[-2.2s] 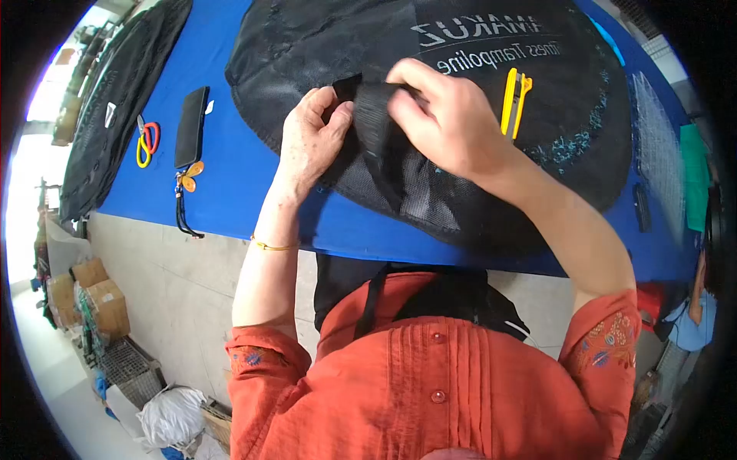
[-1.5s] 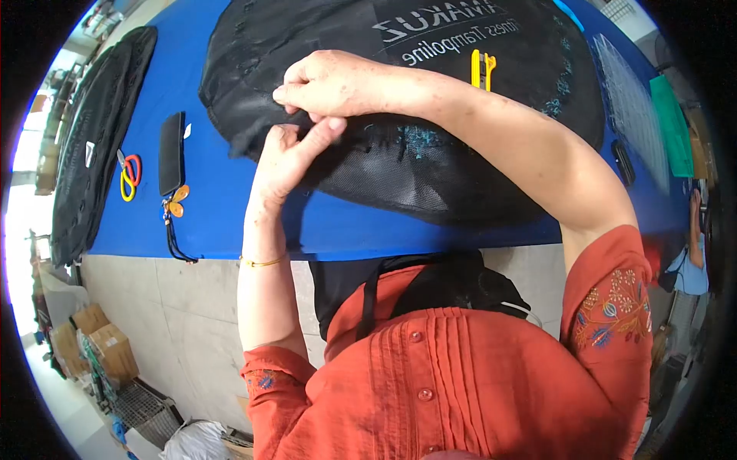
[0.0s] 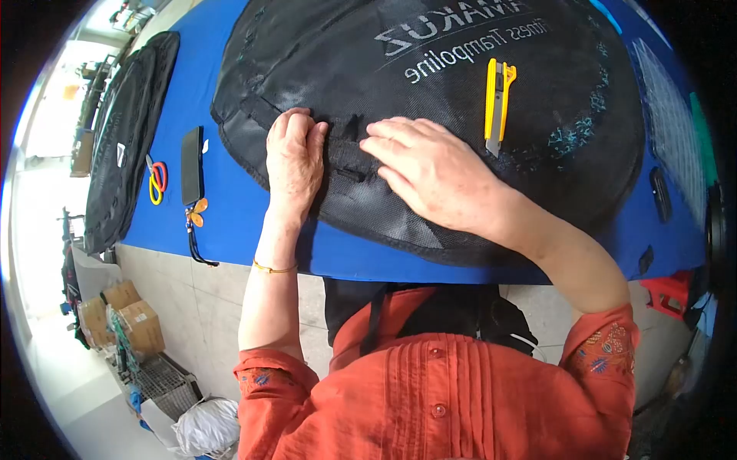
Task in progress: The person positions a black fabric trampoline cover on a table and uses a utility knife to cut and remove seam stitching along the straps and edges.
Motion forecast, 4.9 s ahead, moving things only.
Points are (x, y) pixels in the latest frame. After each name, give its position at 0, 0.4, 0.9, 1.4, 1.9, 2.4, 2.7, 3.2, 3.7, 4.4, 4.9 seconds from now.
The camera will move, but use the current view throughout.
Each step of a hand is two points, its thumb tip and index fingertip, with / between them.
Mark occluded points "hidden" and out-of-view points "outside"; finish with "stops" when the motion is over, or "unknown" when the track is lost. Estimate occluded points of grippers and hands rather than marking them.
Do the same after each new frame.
round black trampoline mat with lettering: (415, 75) (418, 69) (438, 64) (455, 54) (470, 54) (480, 54) (476, 45) (481, 41) (457, 53) (457, 62) (448, 53)
left hand: (324, 126)/(312, 124) (353, 134)/(354, 109) (382, 172)/(363, 136) (361, 175)/(373, 149) (365, 185)/(374, 157) (426, 246)/(374, 154) (425, 273)/(382, 153) (409, 250)/(398, 165) (392, 225)/(405, 170) (411, 194)/(406, 168) (400, 226)/(402, 172)
right hand: (387, 169)/(374, 147) (390, 177)/(378, 152) (476, 234)/(468, 191) (535, 248)/(522, 224) (614, 179)/(634, 159) (603, 126)/(629, 97) (580, 78)/(605, 41) (612, 71)/(636, 43) (623, 133)/(634, 122) (580, 254)/(583, 238) (555, 210)/(560, 198)

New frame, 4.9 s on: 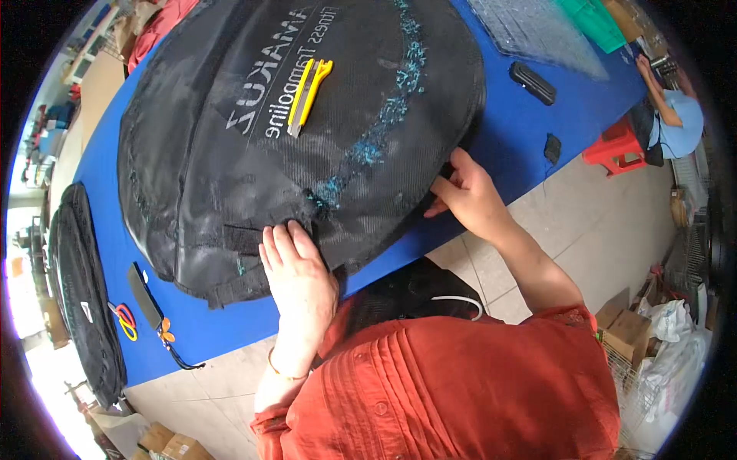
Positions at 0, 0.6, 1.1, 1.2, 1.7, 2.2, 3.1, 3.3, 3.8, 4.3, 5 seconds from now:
round black trampoline mat with lettering: (282, 98) (283, 108) (281, 102) (284, 111) (287, 134) (286, 132) (284, 110) stops
left hand: (312, 259)/(288, 220) (318, 263)/(294, 222) (333, 269)/(294, 221) (339, 272)/(295, 224) (314, 229)/(292, 224) (273, 230)/(264, 222) unknown
right hand: (428, 174)/(428, 160) (420, 76)/(413, 50) (369, 79)/(369, 53) (362, 82)/(368, 52) (361, 81)/(362, 54) (365, 78)/(362, 55) (369, 77)/(370, 53) (369, 78)/(371, 52) (368, 78)/(367, 52) stops

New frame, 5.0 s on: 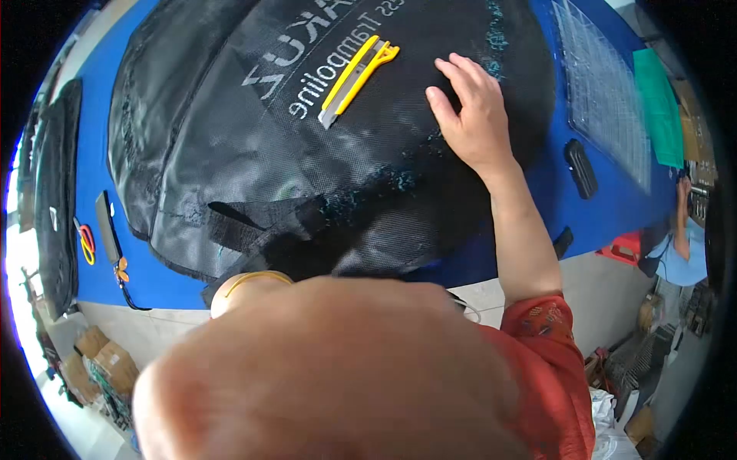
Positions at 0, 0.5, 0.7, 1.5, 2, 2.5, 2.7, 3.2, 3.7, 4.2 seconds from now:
round black trampoline mat with lettering: (311, 86) (311, 86) (311, 86) (311, 86) (311, 86) (311, 86) (316, 76) (295, 79) (297, 76) (287, 91)
right hand: (432, 90)/(442, 62) (437, 93)/(452, 66) (439, 94)/(453, 65) (432, 93)/(446, 69) (436, 94)/(449, 70) (440, 90)/(449, 64) (440, 90)/(449, 64) (440, 89)/(447, 65) (415, 81)/(420, 57) (360, 95)/(338, 73)

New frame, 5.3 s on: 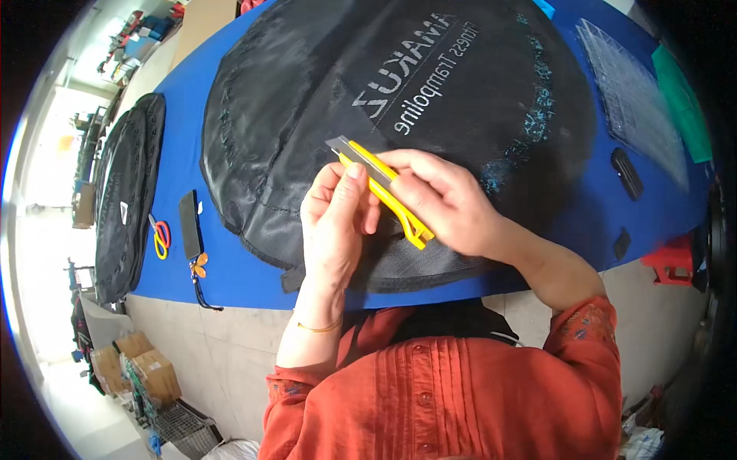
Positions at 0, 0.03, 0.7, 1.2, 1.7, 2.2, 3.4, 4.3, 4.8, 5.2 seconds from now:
round black trampoline mat with lettering: (386, 115) (386, 115) (386, 115) (392, 128) (389, 134) (388, 135) (388, 139) stops
yellow utility knife: (383, 191) (381, 189) (477, 133) (483, 146) (478, 173) (480, 181) (478, 194) (485, 193) (487, 181) (476, 191)
left hand: (352, 164)/(365, 175) (349, 162)/(364, 173) (403, 193)/(384, 183) (435, 218)/(396, 205) (406, 208)/(393, 213) (407, 209)/(391, 214) (407, 207)/(391, 216) (404, 210)/(388, 219) (415, 212)/(404, 209) (410, 212)/(401, 211)
right hand: (394, 183)/(376, 171) (400, 175)/(376, 164) (449, 145)/(446, 114) (444, 149)/(443, 121) (445, 177)/(439, 168) (436, 185)/(443, 177) (439, 190)/(446, 184) (449, 200)/(453, 193) (448, 183)/(454, 179) (436, 192)/(442, 182)

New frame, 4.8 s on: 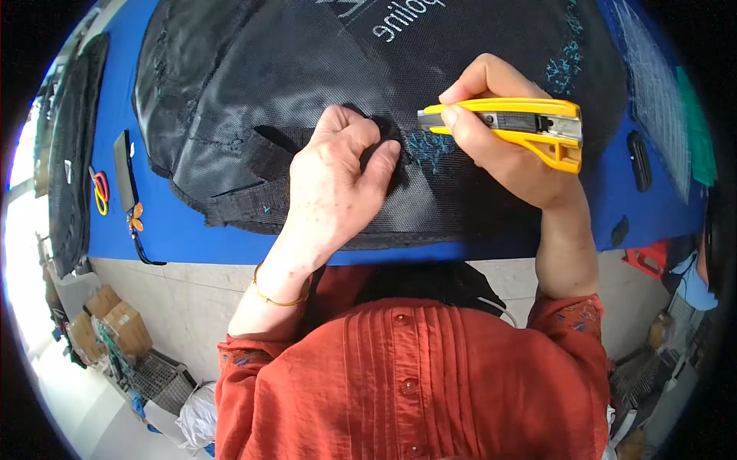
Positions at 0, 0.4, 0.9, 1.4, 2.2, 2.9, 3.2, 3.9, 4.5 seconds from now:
yellow utility knife: (504, 124) (486, 134) (480, 136) (477, 147) (489, 157) (504, 139) (487, 141) (483, 147) (487, 158)
right hand: (452, 115)/(462, 111) (432, 126)/(443, 112) (429, 129)/(434, 112) (426, 132)/(438, 118) (438, 154)/(452, 139) (443, 138)/(453, 128) (430, 134)/(442, 122) (427, 144)/(439, 129) (434, 155)/(447, 139)

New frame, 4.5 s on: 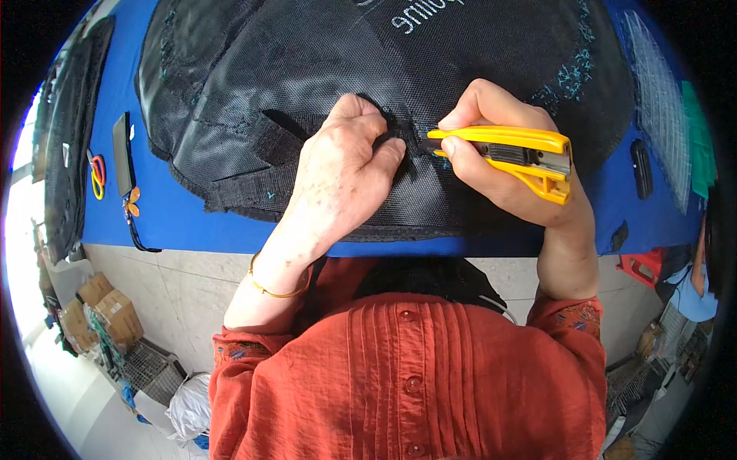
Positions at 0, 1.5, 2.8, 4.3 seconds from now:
round black trampoline mat with lettering: (380, 41) (381, 38) (381, 40) (397, 35)
yellow utility knife: (503, 155) (493, 135) (518, 142) (515, 75)
left hand: (397, 145)/(385, 140) (397, 138)/(383, 141) (395, 136)/(386, 138) (394, 140)/(402, 116)
right hand: (451, 148)/(464, 133) (444, 119)/(453, 105) (468, 149)/(479, 143) (477, 54)/(481, 38)

